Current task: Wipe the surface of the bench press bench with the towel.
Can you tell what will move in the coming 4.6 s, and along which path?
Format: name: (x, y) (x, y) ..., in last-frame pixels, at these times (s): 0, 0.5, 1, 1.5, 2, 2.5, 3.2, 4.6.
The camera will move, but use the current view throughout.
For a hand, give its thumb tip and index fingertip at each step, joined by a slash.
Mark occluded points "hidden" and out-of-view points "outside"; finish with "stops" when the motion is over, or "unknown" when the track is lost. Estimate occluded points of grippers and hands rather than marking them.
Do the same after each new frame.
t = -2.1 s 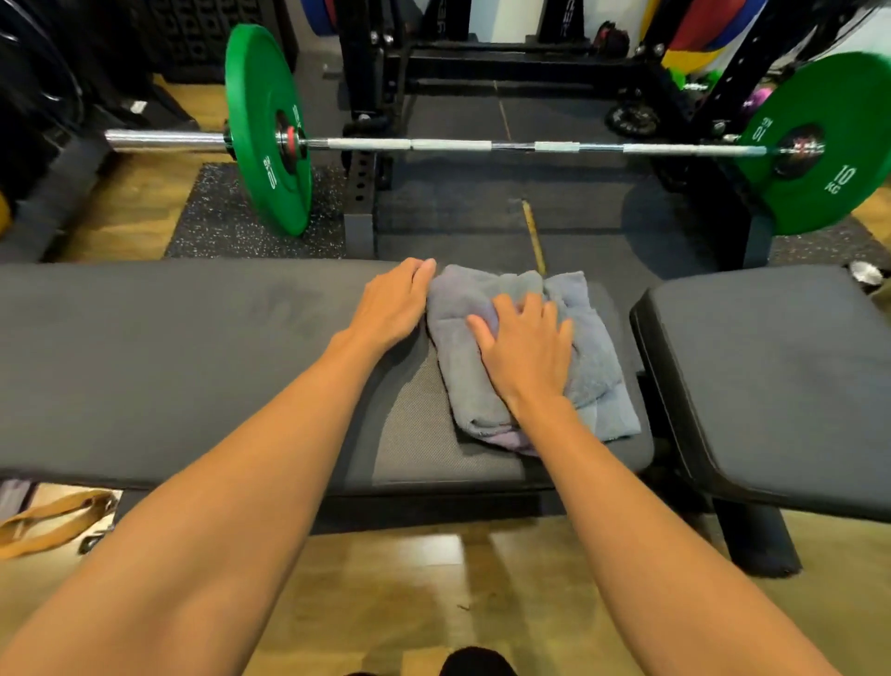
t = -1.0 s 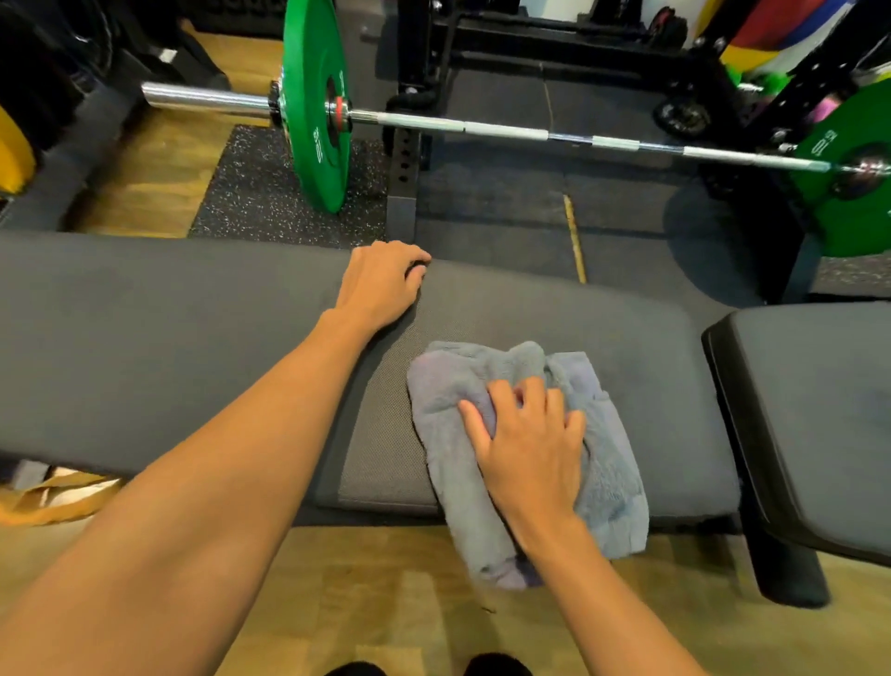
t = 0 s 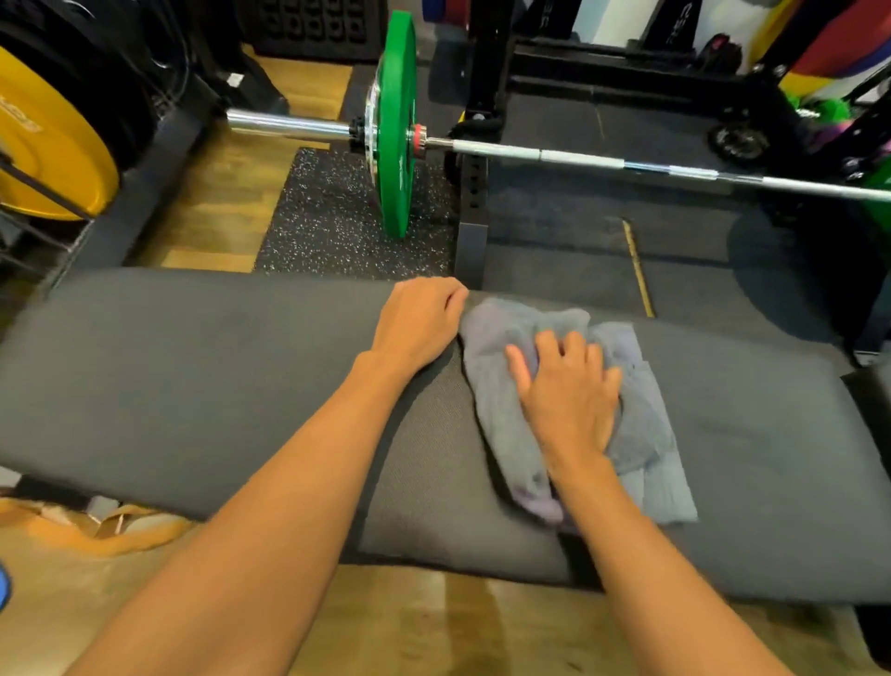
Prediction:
gray folded towel: (574, 410) (523, 460) (478, 318) (411, 515) (371, 309) (281, 373) (145, 437) (98, 334)
left hand: (454, 287)/(449, 313) (385, 288)/(391, 286) (358, 273)/(357, 294) (299, 282)/(308, 291) (218, 287)/(229, 277) (139, 272)/(165, 296) (3, 269)/(69, 287) (47, 333)/(34, 310)
right hand: (518, 353)/(545, 366) (469, 404)/(499, 418) (427, 259)/(455, 266) (346, 458)/(384, 466) (309, 263)/(345, 260) (207, 323)/(245, 331) (36, 389)/(78, 387) (60, 221)/(101, 218)

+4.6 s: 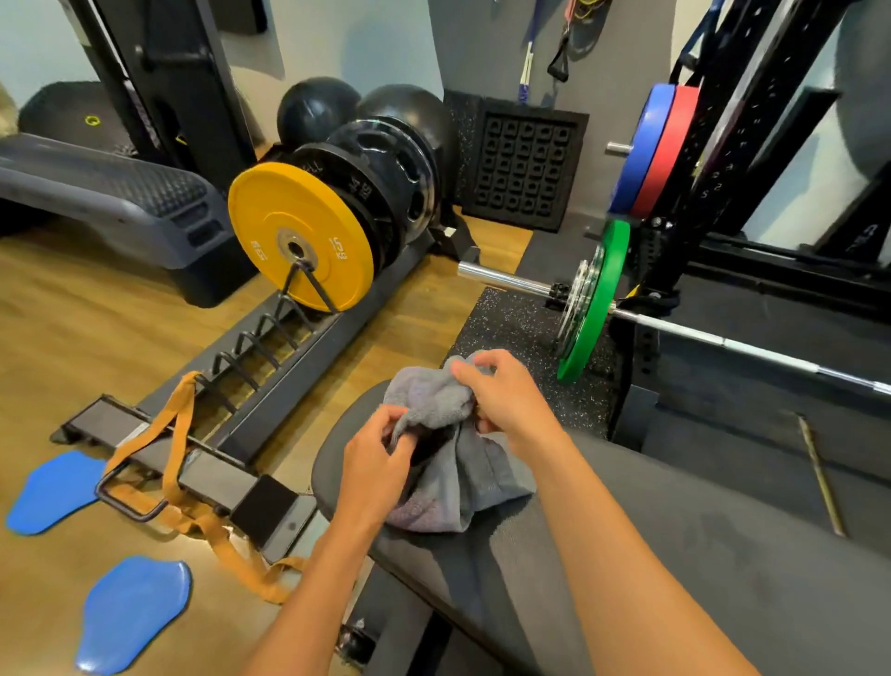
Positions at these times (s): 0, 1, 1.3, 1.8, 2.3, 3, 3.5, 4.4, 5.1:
gray folded towel: (445, 446) (476, 204) (461, 480) (464, 481) (429, 428) (445, 434) (483, 447) outside (841, 650)
left hand: (411, 435)/(424, 422) (420, 138)/(438, 134) (413, 527)/(431, 532) (403, 469)/(373, 481) (419, 399)/(419, 373) (478, 424)/(462, 400) (500, 428)/(489, 420) outside (867, 638)/(827, 605)
right hand: (453, 367)/(465, 365) (560, 227)/(557, 196) (541, 533)/(538, 529) (510, 478)/(541, 450) (420, 401)/(436, 373) (501, 434)/(499, 419) (519, 439)/(512, 451) outside outside

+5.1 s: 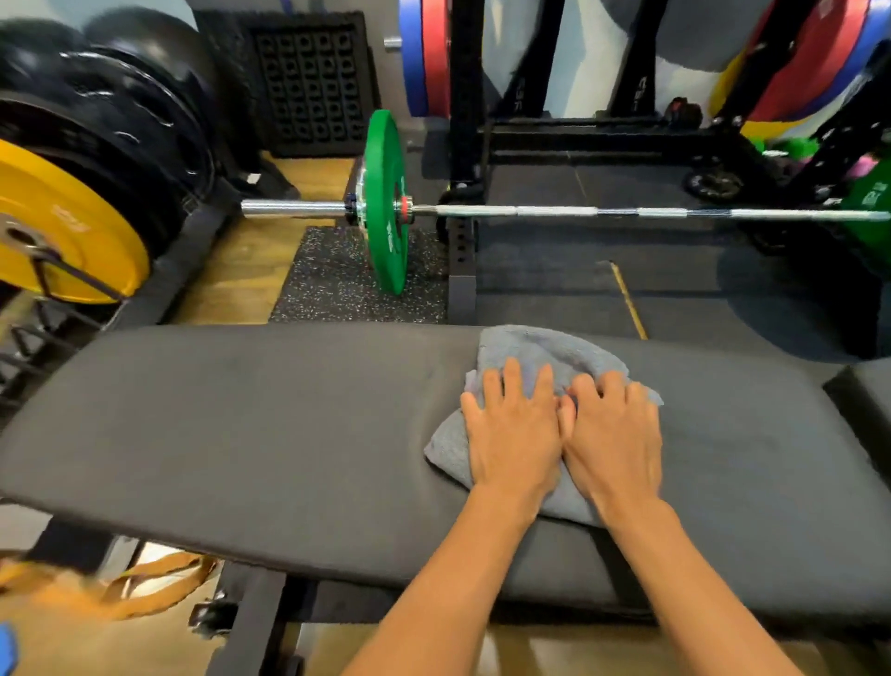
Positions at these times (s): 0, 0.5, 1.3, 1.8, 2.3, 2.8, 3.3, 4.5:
gray folded towel: (543, 421) (137, 414) (280, 508) (755, 481) (780, 420) outside outside outside
left hand: (552, 402)/(537, 390) (133, 386)/(136, 366) (297, 481)/(283, 451) (780, 485)/(751, 444) (811, 407)/(775, 393) outside outside outside
right hand: (573, 397)/(585, 414) (156, 382)/(179, 387) (310, 473)/(328, 480) (822, 471)/(813, 486) (835, 413)/(829, 418) outside outside outside

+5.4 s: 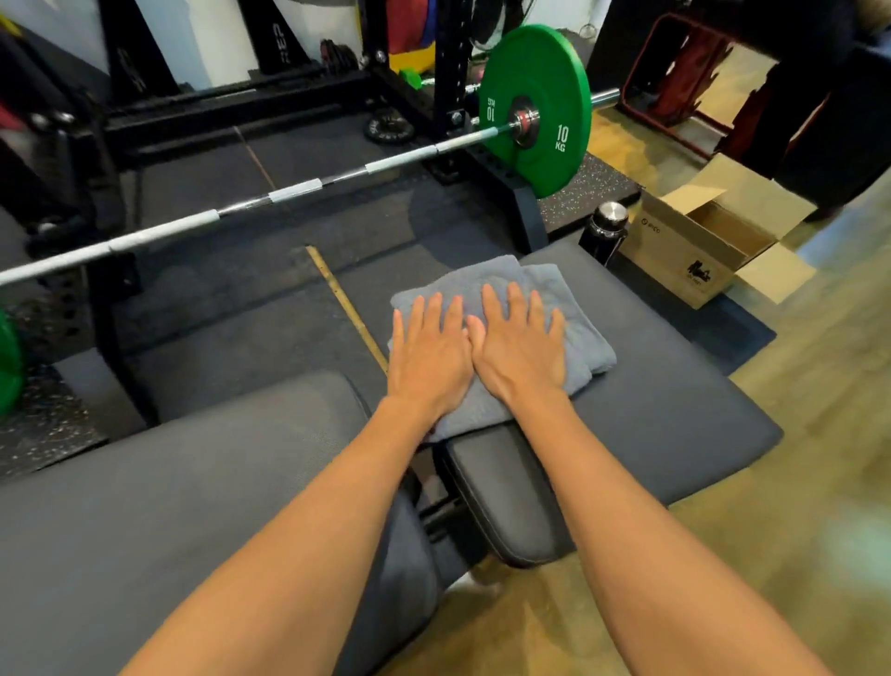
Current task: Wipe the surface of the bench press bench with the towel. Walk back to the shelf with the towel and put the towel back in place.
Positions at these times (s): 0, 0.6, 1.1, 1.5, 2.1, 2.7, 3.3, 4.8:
gray folded towel: (494, 343) (578, 469) (616, 325) (577, 287) (591, 355) (686, 316) hidden outside
left hand: (463, 328)/(449, 298) (558, 471)/(526, 440) (608, 295)/(592, 282) (574, 257)/(558, 234) (579, 352)/(498, 306) (680, 216)/(658, 224) unknown
right hand: (476, 317)/(492, 286) (582, 443)/(576, 419) (620, 283)/(634, 265) (585, 259)/(591, 239) (619, 330)/(667, 332) (766, 277)/(751, 297) unknown

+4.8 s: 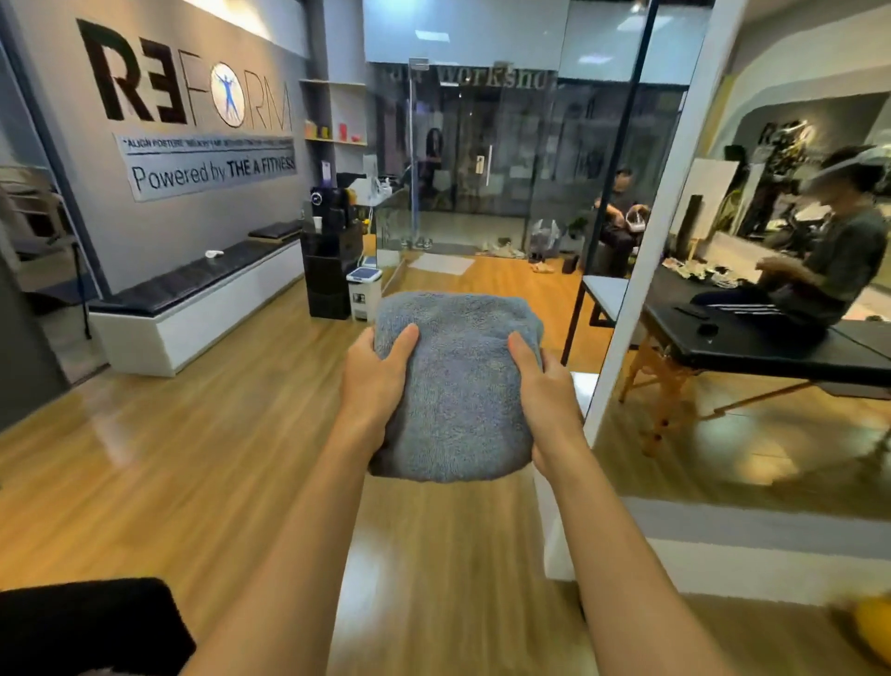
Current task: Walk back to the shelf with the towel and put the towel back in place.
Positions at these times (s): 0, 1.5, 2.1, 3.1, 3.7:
gray folded towel: (455, 387) (530, 204) (616, 221) (658, 324) (665, 413)
left hand: (414, 320)/(409, 324) (527, 188)/(527, 192) (627, 208)/(627, 214) (683, 325)/(690, 329) (690, 409)/(710, 420)
right hand: (511, 333)/(506, 338) (546, 193)/(547, 198) (622, 209)/(627, 217) (648, 316)/(648, 323) (655, 406)/(646, 414)

